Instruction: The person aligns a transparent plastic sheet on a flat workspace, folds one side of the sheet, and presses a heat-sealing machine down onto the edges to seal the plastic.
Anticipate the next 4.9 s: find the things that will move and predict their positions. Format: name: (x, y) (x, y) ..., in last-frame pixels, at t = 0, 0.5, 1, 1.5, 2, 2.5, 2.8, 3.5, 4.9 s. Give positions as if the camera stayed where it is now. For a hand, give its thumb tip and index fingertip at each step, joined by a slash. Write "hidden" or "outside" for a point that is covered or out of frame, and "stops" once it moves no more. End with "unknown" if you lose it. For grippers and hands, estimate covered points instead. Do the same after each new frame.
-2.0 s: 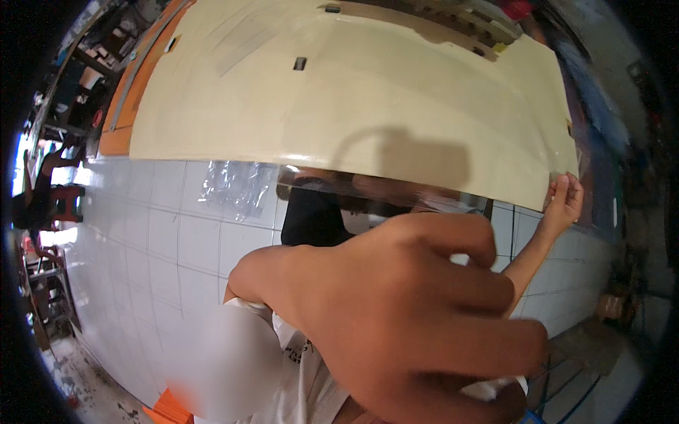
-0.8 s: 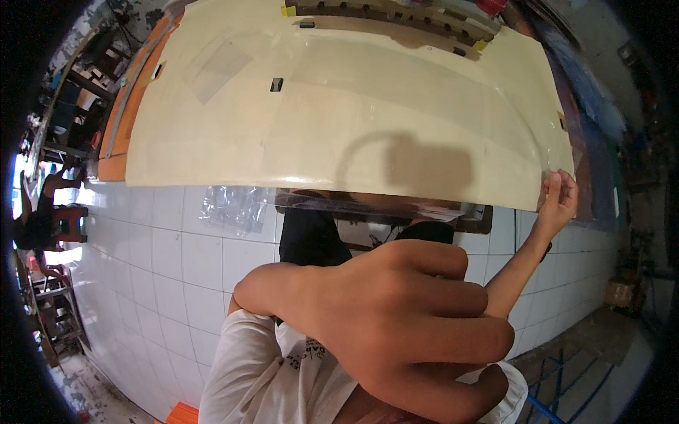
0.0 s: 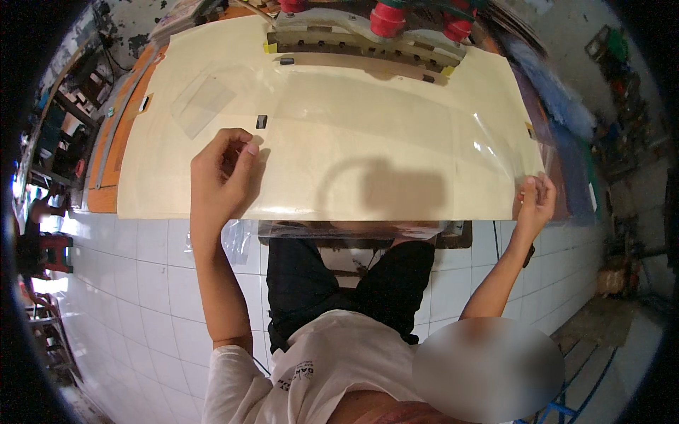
transparent plastic sheet: (373, 161) (370, 155) (366, 151) (368, 153) (416, 171) (420, 192) (417, 193) (409, 186) (389, 220)
left hand: (249, 144)/(247, 141) (252, 146)/(251, 144) (254, 145)/(251, 144) (250, 126)/(236, 91) (299, 107)/(282, 111) (280, 127)/(297, 120) (282, 124)/(298, 122) (279, 109)/(277, 112) (362, 236)/(374, 217)
right hand: (530, 178)/(537, 173) (456, 127)/(464, 104) (451, 133)/(456, 123) (521, 139)/(523, 132) (563, 164)/(557, 163) (569, 172)/(560, 170) (567, 170)/(558, 169) (562, 172)/(553, 174) (435, 268)/(411, 269)

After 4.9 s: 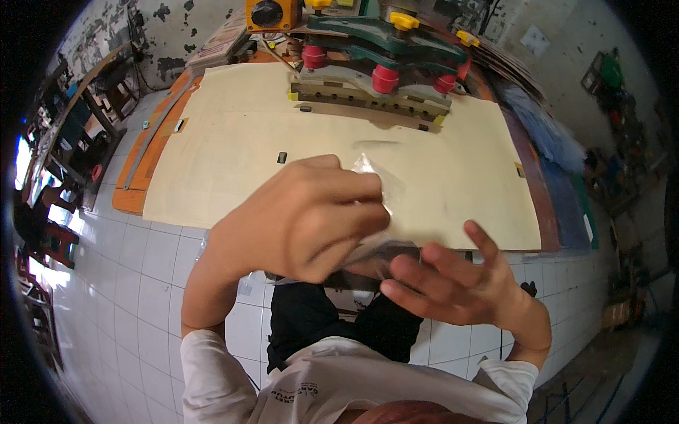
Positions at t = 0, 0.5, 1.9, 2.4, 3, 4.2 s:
transparent plastic sheet: (377, 233) (384, 271) (366, 197) (368, 198) (376, 198) (380, 202)
left hand: (354, 240)/(363, 226) (388, 255)/(421, 233) (252, 144)/(255, 136) (228, 122)/(227, 111) (406, 176)/(402, 156) (415, 191)/(424, 158)
right hand: (418, 281)/(395, 276) (425, 281)/(413, 278) (489, 167)/(493, 165) (508, 157)/(511, 157) (509, 186)/(507, 179) (434, 266)/(432, 256)

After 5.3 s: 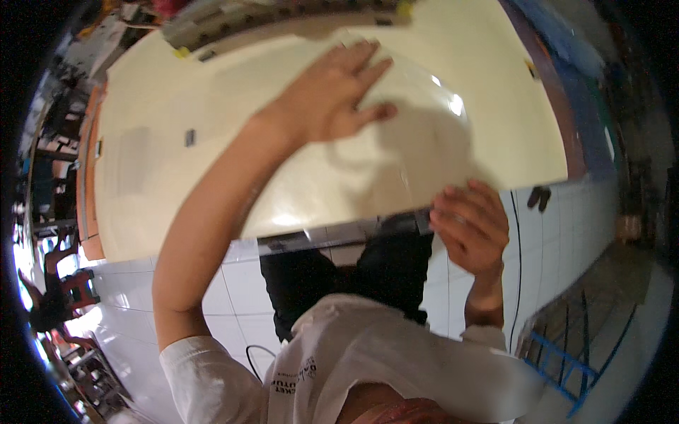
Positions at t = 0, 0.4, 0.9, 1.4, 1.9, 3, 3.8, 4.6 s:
transparent plastic sheet: (345, 148) (358, 152) (357, 156) (354, 159) (353, 155) (344, 151) (355, 153) (354, 153)
right hand: (432, 223)/(433, 216) (416, 224)/(425, 216) (402, 208)/(413, 204) (402, 212)/(404, 203) (415, 212)/(412, 206) (418, 216)/(417, 214) (404, 218)/(413, 213) (398, 211)/(407, 210)

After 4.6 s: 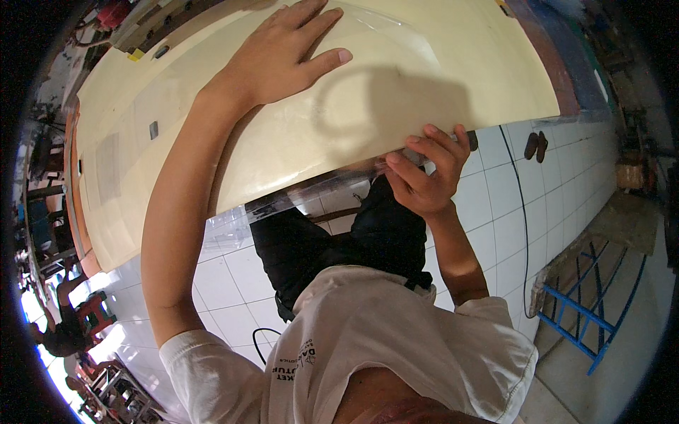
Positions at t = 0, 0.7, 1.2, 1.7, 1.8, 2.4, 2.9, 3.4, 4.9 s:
transparent plastic sheet: (316, 111) (313, 119) (316, 119) (315, 120) (313, 120) (313, 121) (316, 120) (305, 104) (251, 108)
left hand: (339, 55)/(327, 9) (340, 56)/(335, 10) (339, 54)/(333, 10) (338, 55)/(333, 10) (337, 55)/(333, 11) (338, 55)/(334, 11) (338, 55)/(333, 9) (341, 51)/(321, 16) (103, 115)/(105, 109)
right hand: (377, 167)/(384, 163) (389, 164)/(380, 155) (389, 164)/(381, 154) (388, 161)/(381, 152) (388, 161)/(382, 152) (395, 158)/(404, 169) (393, 160)/(386, 170) (400, 152)/(387, 149) (391, 74)/(389, 32)

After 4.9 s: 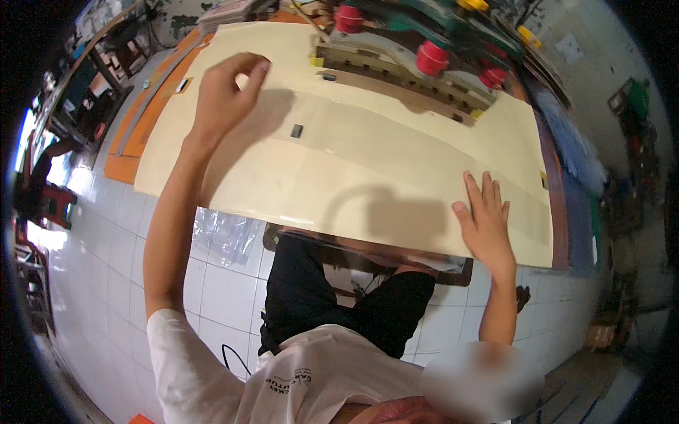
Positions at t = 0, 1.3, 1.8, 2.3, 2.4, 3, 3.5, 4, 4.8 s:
transparent plastic sheet: (377, 175) (373, 175) (381, 182) (385, 182) (385, 182) (379, 181) (372, 180) (368, 183) (364, 181)
left hand: (269, 75)/(268, 72) (236, 108)/(254, 80) (198, 80)/(189, 66) (188, 79)/(187, 73) (191, 78)/(190, 72) (198, 84)/(204, 73) (207, 225)/(214, 220) (263, 255)/(261, 259) (264, 255)/(260, 257)
right hand: (462, 205)/(473, 176) (355, 144)/(354, 119) (351, 135)/(350, 110) (346, 129)/(346, 104) (346, 128)/(346, 105) (349, 125)/(346, 104) (350, 126)/(349, 106) (347, 124)/(345, 102) (361, 128)/(331, 108)

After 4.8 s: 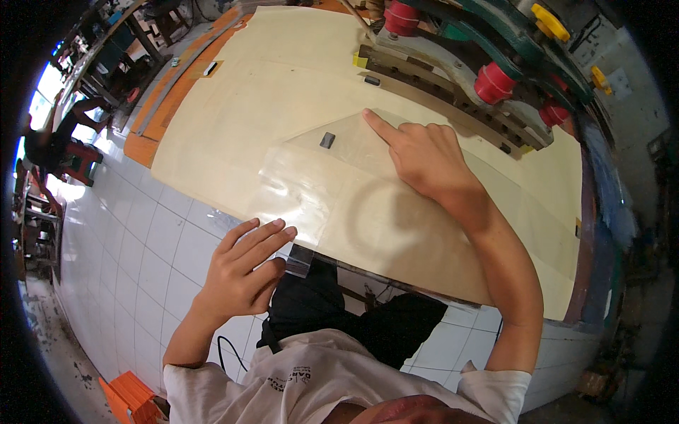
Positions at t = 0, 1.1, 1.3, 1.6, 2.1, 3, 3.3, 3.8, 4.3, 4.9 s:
transparent plastic sheet: (395, 207) (399, 210) (392, 209) (394, 216) (394, 224) (402, 212) (402, 220) (415, 209) (412, 210) (411, 217)
left hand: (275, 267)/(271, 270) (277, 266)/(278, 265) (304, 263)/(306, 248) (317, 252)/(315, 240) (323, 258)/(317, 246) (301, 251)/(327, 237) (277, 232)/(294, 217) (217, 81)/(201, 56) (296, 195)/(297, 184) (302, 183)/(305, 163)
right hand: (400, 144)/(371, 115) (402, 140)/(372, 114) (403, 135)/(374, 110) (403, 136)/(372, 109) (400, 134)/(371, 108) (403, 138)/(381, 107) (421, 235)/(408, 184) (486, 305)/(502, 269) (473, 305)/(500, 268) (520, 247)/(535, 217)

